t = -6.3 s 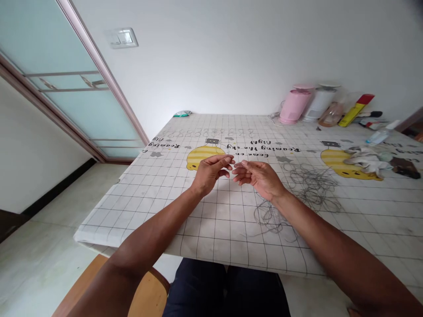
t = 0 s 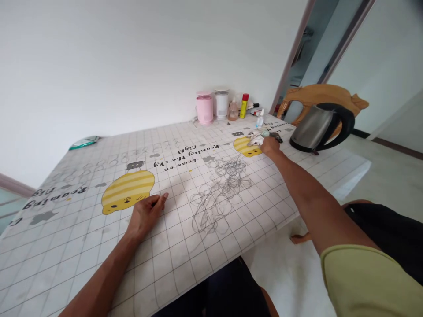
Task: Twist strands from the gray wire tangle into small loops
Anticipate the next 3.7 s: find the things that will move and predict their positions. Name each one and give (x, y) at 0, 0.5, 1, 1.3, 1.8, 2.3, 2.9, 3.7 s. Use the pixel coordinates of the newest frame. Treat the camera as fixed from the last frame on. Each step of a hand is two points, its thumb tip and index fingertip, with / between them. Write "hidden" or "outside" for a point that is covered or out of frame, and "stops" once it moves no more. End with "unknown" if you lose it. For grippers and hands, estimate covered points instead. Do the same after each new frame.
white work glove with green cuff: hidden hidden hidden (126, 205) (91, 223) (86, 221) (109, 226) (34, 236)
left hand: (167, 196)/(158, 212) (169, 195)/(161, 211) (167, 200)/(164, 185) (143, 202)/(146, 179) (133, 193)/(132, 176) (126, 207)/(135, 201) (132, 197)/(140, 190) (112, 198)/(118, 198)

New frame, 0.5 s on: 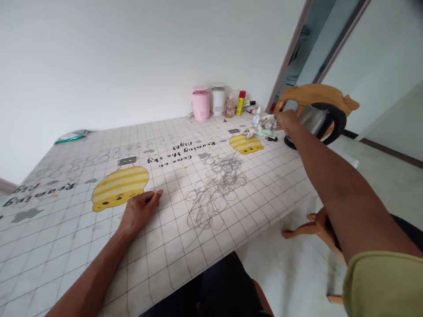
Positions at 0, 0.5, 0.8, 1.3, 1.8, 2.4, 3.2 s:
white work glove with green cuff: hidden hidden (121, 199) (84, 217) (79, 215) (104, 220) (23, 229)
left hand: (163, 191)/(155, 208) (161, 197)/(158, 182) (136, 199)/(139, 175) (125, 190)/(124, 172) (117, 204)/(127, 198) (124, 194)/(132, 186) (102, 195)/(108, 195)

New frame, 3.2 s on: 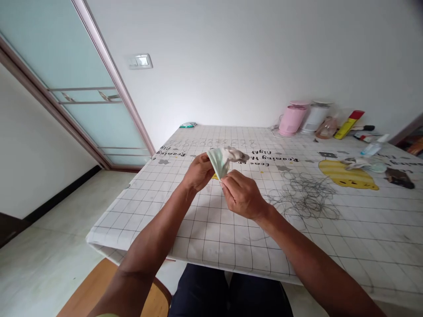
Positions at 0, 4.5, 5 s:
white work glove with green cuff: (223, 159) (200, 163) (199, 167)
left hand: (226, 162)/(225, 164) (206, 143)/(210, 147) (212, 148)/(213, 153)
right hand: (225, 183)/(223, 191) (212, 194)/(209, 198) (268, 195)/(261, 195)

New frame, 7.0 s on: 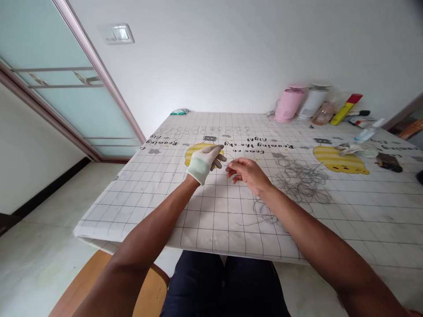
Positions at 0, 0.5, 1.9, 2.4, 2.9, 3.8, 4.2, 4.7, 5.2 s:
white work glove with green cuff: (205, 162) (209, 166) (211, 169) (210, 170) (207, 166) (204, 163) (200, 161) (202, 160) (209, 165)
short gray wire strand: (227, 166) (234, 161) (236, 167) (234, 171) (233, 158) (230, 155) (227, 159) (232, 151) (232, 155)
left hand: (220, 148)/(225, 148) (229, 155)/(230, 156) (235, 170)/(233, 176) (235, 173)/(231, 178) (227, 152)/(230, 160) (222, 150)/(224, 154) (222, 151)/(220, 155) (218, 143)/(222, 142) (227, 148)/(228, 152)
right hand: (228, 164)/(230, 166) (234, 160)/(235, 165) (247, 150)/(245, 159) (245, 154)/(244, 162) (253, 147)/(244, 154) (256, 146)/(245, 154) (246, 156)/(239, 163) (250, 147)/(240, 149) (241, 154)/(234, 159)

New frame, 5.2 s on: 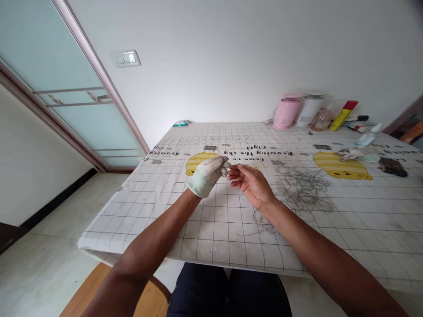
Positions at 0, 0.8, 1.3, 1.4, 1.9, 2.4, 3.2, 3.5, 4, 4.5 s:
white work glove with green cuff: (208, 174) (214, 180) (216, 181) (216, 181) (217, 180) (218, 182) (215, 181) stops
short gray wire strand: (230, 165) (238, 170) (237, 172) (236, 172) (237, 167) (237, 170) (236, 169) (235, 169) (232, 166) (235, 169)
left hand: (225, 158)/(226, 162) (235, 170)/(236, 171) (237, 173)/(237, 175) (237, 173)/(238, 175) (235, 170)/(236, 170) (238, 175)/(240, 176) (238, 173)/(236, 174) (236, 172)/(236, 174) (231, 170)/(232, 170) (234, 173)/(235, 176)
right hand: (238, 163)/(231, 168) (234, 171)/(233, 171) (237, 173)/(229, 171) (238, 174)/(229, 172) (241, 167)/(237, 170) (241, 173)/(241, 182) (241, 171)/(233, 173) (239, 170)/(234, 173) (238, 171)/(232, 168) (238, 171)/(231, 172)

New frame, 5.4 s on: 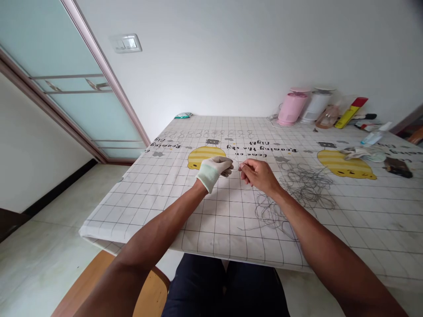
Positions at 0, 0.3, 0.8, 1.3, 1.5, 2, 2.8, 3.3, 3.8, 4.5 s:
white work glove with green cuff: (213, 172) (214, 171) (212, 173) (223, 180) (225, 181) (225, 180) (216, 175) (214, 176) (215, 176) (219, 174)
short gray wire strand: (237, 165) (237, 165) (234, 157) (189, 149) (190, 147) (189, 145) hidden hidden hidden hidden
short gray wire strand: hidden hidden hidden hidden hidden hidden hidden (290, 160) (293, 141) (244, 159)
left hand: (233, 163)/(233, 165) (232, 165)/(234, 166) (223, 165)/(225, 172) (233, 177)/(233, 173) (231, 178)/(233, 175) (232, 179)/(234, 171) (228, 170)/(225, 177) (228, 170)/(225, 178) (228, 170)/(225, 178) (236, 167)/(242, 163)
right hand: (240, 164)/(241, 172) (239, 164)/(240, 172) (231, 158)/(236, 163) (190, 148)/(190, 149) (190, 147)/(190, 148) (185, 146)/(190, 148) (279, 153)/(282, 155) (290, 166)/(292, 164) (291, 139)/(295, 143) (244, 158)/(248, 161)

